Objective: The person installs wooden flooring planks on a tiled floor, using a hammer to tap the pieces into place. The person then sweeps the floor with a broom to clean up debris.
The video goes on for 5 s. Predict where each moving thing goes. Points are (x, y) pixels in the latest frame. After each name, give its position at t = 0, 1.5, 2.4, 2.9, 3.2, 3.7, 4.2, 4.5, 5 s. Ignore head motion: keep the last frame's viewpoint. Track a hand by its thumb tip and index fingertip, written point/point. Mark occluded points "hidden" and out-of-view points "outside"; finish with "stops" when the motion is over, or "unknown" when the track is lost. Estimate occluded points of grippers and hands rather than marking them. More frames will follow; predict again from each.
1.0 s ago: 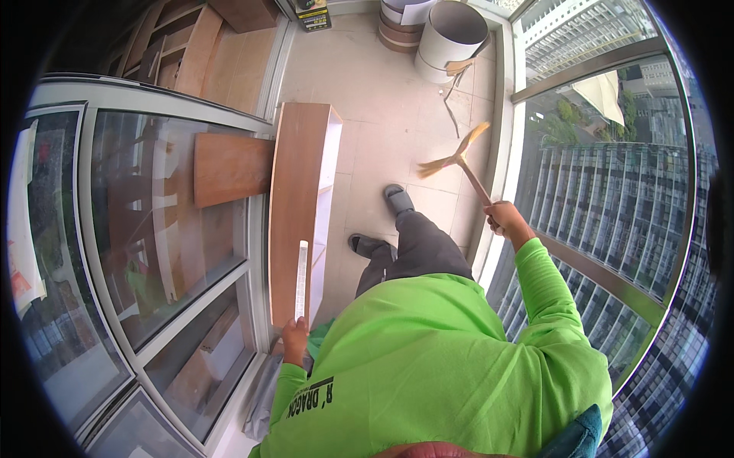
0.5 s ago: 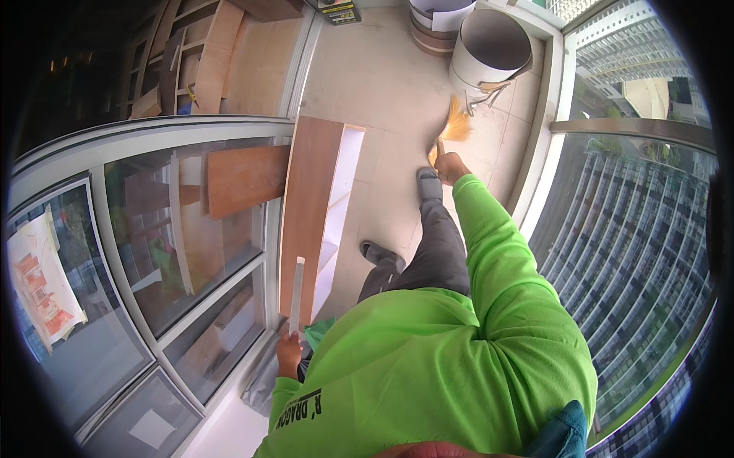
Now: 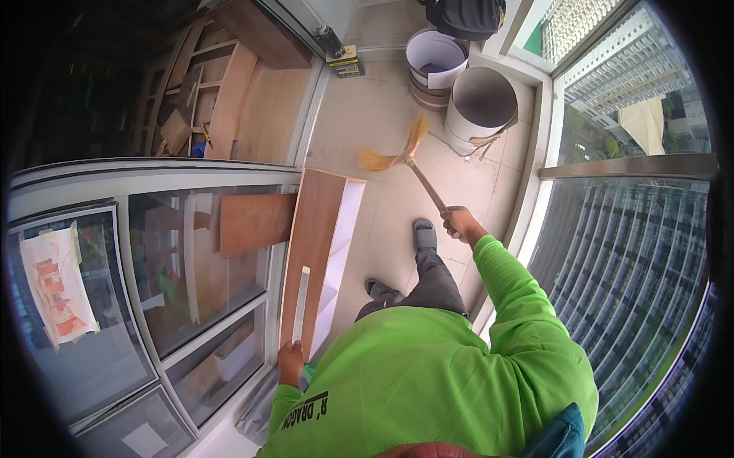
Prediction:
straw broom with wooden handle: (411, 163) (393, 93) (395, 84) (395, 84) (395, 84) hidden hidden hidden hidden
flat metal file: (302, 306) (319, 254) (309, 141) (259, 107) (227, 111) (228, 123) (211, 122) (214, 121) (220, 127)
left hand: (297, 341)/(299, 350) (324, 273)/(332, 284) (307, 145)/(319, 151) (241, 110)/(252, 114) (208, 110)/(220, 111) (207, 113)/(214, 111) (190, 112)/(196, 111) (203, 107)/(208, 106) (208, 104)/(209, 102)
right hand: (442, 214)/(441, 215) (407, 47)/(409, 48) (430, 77)/(439, 88) (410, 75)/(414, 78) (380, 52)/(387, 54) (283, 46)/(289, 48) (252, 41)/(258, 41) (257, 27)/(264, 27) (232, 44)/(246, 40)

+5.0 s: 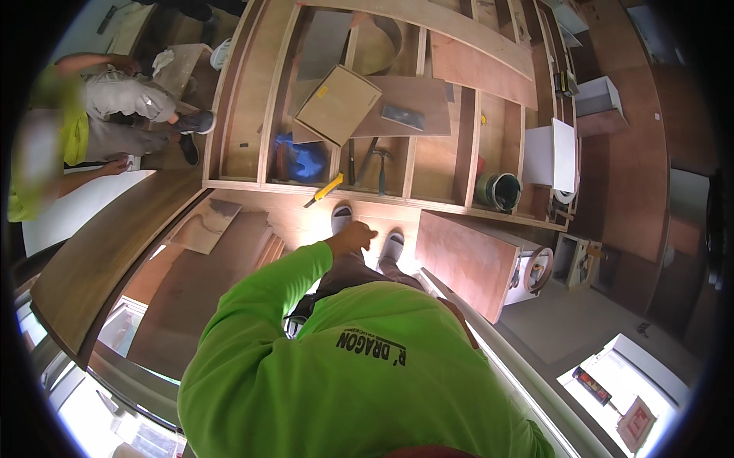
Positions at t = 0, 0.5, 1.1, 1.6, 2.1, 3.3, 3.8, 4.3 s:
left hand: (369, 249)/(375, 237) (386, 306)/(404, 288) (356, 249)/(350, 244) (348, 273)/(356, 279) (354, 281)/(365, 287) (353, 279)/(356, 277) (353, 334)/(348, 324) (380, 338)/(368, 323)
right hand: (438, 311)/(439, 310) (468, 311)/(441, 290) (489, 267)/(488, 267) (507, 276)/(500, 272) (516, 280)/(512, 279) (510, 279)/(506, 279) (490, 220)/(491, 223) (479, 218)/(478, 219)

